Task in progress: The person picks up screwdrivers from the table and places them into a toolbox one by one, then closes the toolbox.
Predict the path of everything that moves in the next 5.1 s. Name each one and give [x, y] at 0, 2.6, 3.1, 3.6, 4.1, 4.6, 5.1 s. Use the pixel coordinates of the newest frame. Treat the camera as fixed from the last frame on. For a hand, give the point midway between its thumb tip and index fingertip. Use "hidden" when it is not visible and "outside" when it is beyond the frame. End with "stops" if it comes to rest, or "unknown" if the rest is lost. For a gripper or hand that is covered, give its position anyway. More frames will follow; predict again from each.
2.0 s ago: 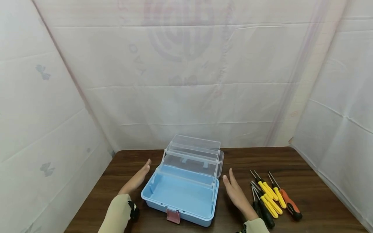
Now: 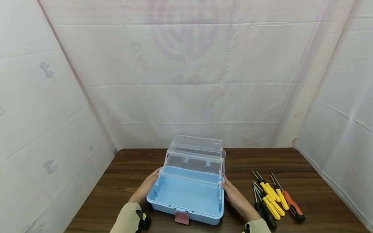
blue toolbox with clear lid: [190, 182] [206, 181] stops
left hand: [156, 171] [168, 179] [169, 177] stops

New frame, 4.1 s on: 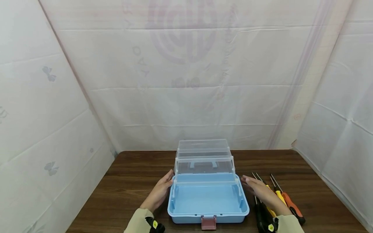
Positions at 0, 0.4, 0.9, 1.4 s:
right hand: [239, 179] [248, 179] [265, 180] [275, 182]

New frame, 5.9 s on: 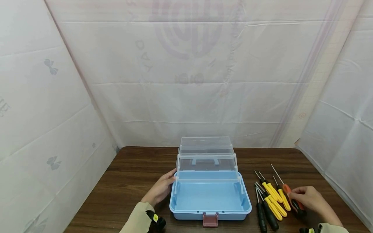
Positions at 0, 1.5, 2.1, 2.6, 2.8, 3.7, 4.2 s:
orange and black screwdriver: hidden [279, 181] [274, 178] [268, 175] [267, 174] [257, 172] [250, 172]

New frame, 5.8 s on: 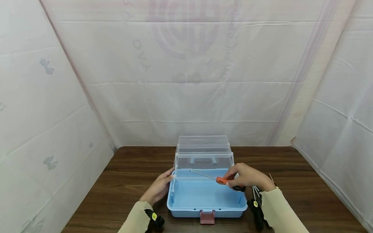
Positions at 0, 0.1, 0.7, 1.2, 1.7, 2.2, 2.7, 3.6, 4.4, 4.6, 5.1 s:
orange and black screwdriver: hidden [222, 181] [218, 187] [215, 193] [214, 198] [215, 200] [216, 203] stops

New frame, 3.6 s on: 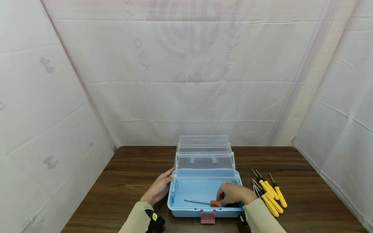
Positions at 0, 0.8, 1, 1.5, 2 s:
right hand: [214, 206] [215, 202] [216, 201] [218, 196] [220, 192]

